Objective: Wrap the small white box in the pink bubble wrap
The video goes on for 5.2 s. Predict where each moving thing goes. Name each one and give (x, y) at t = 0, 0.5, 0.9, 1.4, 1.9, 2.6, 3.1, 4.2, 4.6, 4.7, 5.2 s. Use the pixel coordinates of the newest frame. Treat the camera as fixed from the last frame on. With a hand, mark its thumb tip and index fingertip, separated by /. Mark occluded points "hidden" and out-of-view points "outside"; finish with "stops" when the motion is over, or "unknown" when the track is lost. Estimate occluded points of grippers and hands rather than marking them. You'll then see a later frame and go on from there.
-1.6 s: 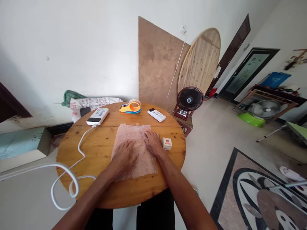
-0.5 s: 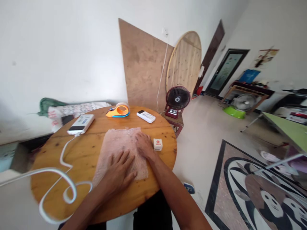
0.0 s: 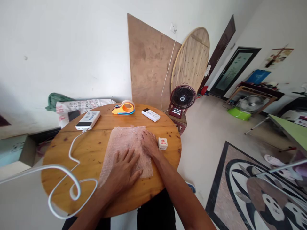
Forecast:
small white box with red logo: (163, 143) (163, 143) (163, 143) (163, 143) (161, 143) (117, 153) (129, 147) (127, 152) stops
left hand: (138, 170)/(139, 155) (138, 169)/(139, 155) (138, 169)/(139, 155) (137, 174)/(141, 158) (137, 175)/(141, 159) (136, 176)/(141, 155) (124, 170)/(126, 158) (122, 173)/(121, 156) (121, 177)/(123, 164) (120, 181)/(124, 171) (118, 178)/(119, 183)
right hand: (142, 138)/(140, 134) (141, 139)/(141, 134) (142, 138)/(142, 133) (143, 138)/(142, 133) (160, 145)/(161, 136) (118, 155)/(116, 148) (130, 152)/(128, 142) (132, 156)/(129, 148) (132, 158)/(128, 147) stops

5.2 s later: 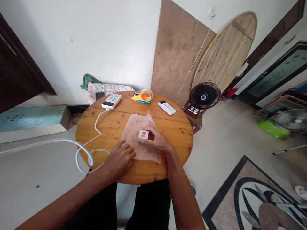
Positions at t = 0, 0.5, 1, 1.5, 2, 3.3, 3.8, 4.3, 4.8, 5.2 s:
pink bubble wrap sheet: (141, 138) (144, 129) (144, 129) (144, 130) (144, 131) (144, 131) (143, 129) (142, 130) (139, 129) (142, 129)
left hand: (131, 155)/(132, 159) (137, 131)/(138, 131) (143, 132)/(140, 133) (142, 131)/(139, 134) (142, 131)/(138, 134) (142, 131)/(142, 127) (143, 131)/(142, 127) (129, 133)/(130, 127) (128, 135)/(126, 136) (138, 132)/(134, 134)
right hand: (144, 143)/(143, 131) (151, 134)/(150, 126) (150, 132)/(152, 133) (150, 131)/(152, 132) (151, 131)/(152, 132) (152, 132)/(152, 130) (147, 135)/(143, 134) (142, 138)/(141, 136) (141, 140)/(143, 138) (141, 140)/(142, 138)

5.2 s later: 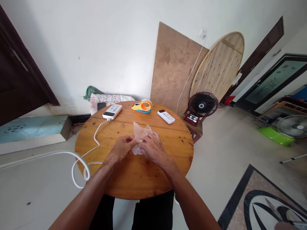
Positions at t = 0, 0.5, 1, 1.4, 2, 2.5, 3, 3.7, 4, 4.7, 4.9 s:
pink bubble wrap sheet: (141, 138) (144, 135) (149, 141) (148, 141) (148, 140) (148, 139) (145, 137) (144, 137) (144, 135) (145, 136) (145, 138)
left hand: (137, 142)/(133, 144) (142, 149)/(144, 150) (142, 149)/(142, 153) (142, 148)/(145, 149) (141, 150)/(144, 150) (142, 150)/(144, 151) (142, 150)/(146, 150) (137, 149)/(142, 147) (143, 144)/(142, 146) (142, 145)/(142, 145) (142, 145)/(146, 140)
right hand: (140, 150)/(141, 148) (145, 150)/(143, 136) (159, 149)/(162, 140) (159, 147)/(158, 147) (156, 145)/(156, 148) (154, 143)/(155, 138) (147, 139)/(148, 131) (146, 149)/(144, 134) (146, 149)/(141, 136) (150, 136)/(147, 133) (147, 136)/(144, 134)

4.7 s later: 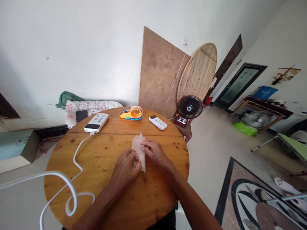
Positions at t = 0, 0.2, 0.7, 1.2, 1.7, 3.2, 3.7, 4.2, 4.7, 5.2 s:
pink bubble wrap sheet: (139, 149) (140, 152) (139, 150) (139, 149) (140, 149) (136, 163) (134, 167) (137, 166) (140, 161) (141, 161)
left hand: (137, 161)/(137, 161) (137, 161)/(141, 154) (137, 162)/(143, 157) (136, 163)/(143, 158) (138, 162)/(144, 158) (135, 162)/(137, 156) (129, 170)/(133, 162) (132, 168)/(135, 160) (140, 156)/(139, 154) (140, 160)/(143, 152)
right hand: (145, 149)/(141, 145) (142, 149)/(137, 147) (146, 143)/(147, 143) (139, 141)/(141, 142) (140, 141)/(144, 143) (142, 166)/(138, 165) (138, 175)/(136, 166) (142, 171)/(139, 165) (142, 166)/(141, 154) (142, 164)/(140, 153)

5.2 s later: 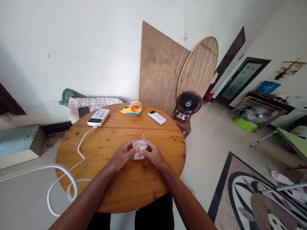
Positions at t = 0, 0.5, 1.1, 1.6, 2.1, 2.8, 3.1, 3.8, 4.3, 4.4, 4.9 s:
left hand: (139, 148)/(141, 143) (140, 145)/(141, 147) (141, 143)/(140, 145) (140, 142)/(140, 142) (138, 142)/(136, 138) (138, 142)/(136, 137) (138, 142)/(136, 136) (137, 141)/(136, 135) (138, 142)/(137, 136) stops
right hand: (140, 152)/(139, 143) (141, 148)/(139, 147) (141, 146)/(139, 149) (139, 150)/(138, 141) (138, 152)/(136, 147) (148, 143)/(149, 136) (143, 139)/(142, 136) (141, 144)/(138, 146) (139, 152)/(137, 147) (139, 152)/(137, 147) (139, 153)/(140, 143)

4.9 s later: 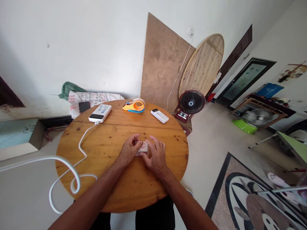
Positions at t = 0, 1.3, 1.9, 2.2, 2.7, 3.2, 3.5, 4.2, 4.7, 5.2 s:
left hand: (143, 142)/(140, 135) (135, 140)/(133, 135) (134, 141)/(132, 136) (134, 141)/(132, 136) (136, 141)/(134, 137) (140, 144)/(138, 142) (141, 145)/(139, 144) (144, 144)/(141, 141) (143, 145)/(146, 142) (143, 145)/(146, 144)
right hand: (142, 153)/(144, 143) (150, 150)/(149, 142) (155, 147)/(154, 143) (155, 146)/(153, 142) (151, 148)/(152, 140) (150, 137)/(150, 134) (144, 132)/(144, 134) (146, 140)/(144, 144) (146, 145)/(144, 146) (149, 141)/(145, 144)

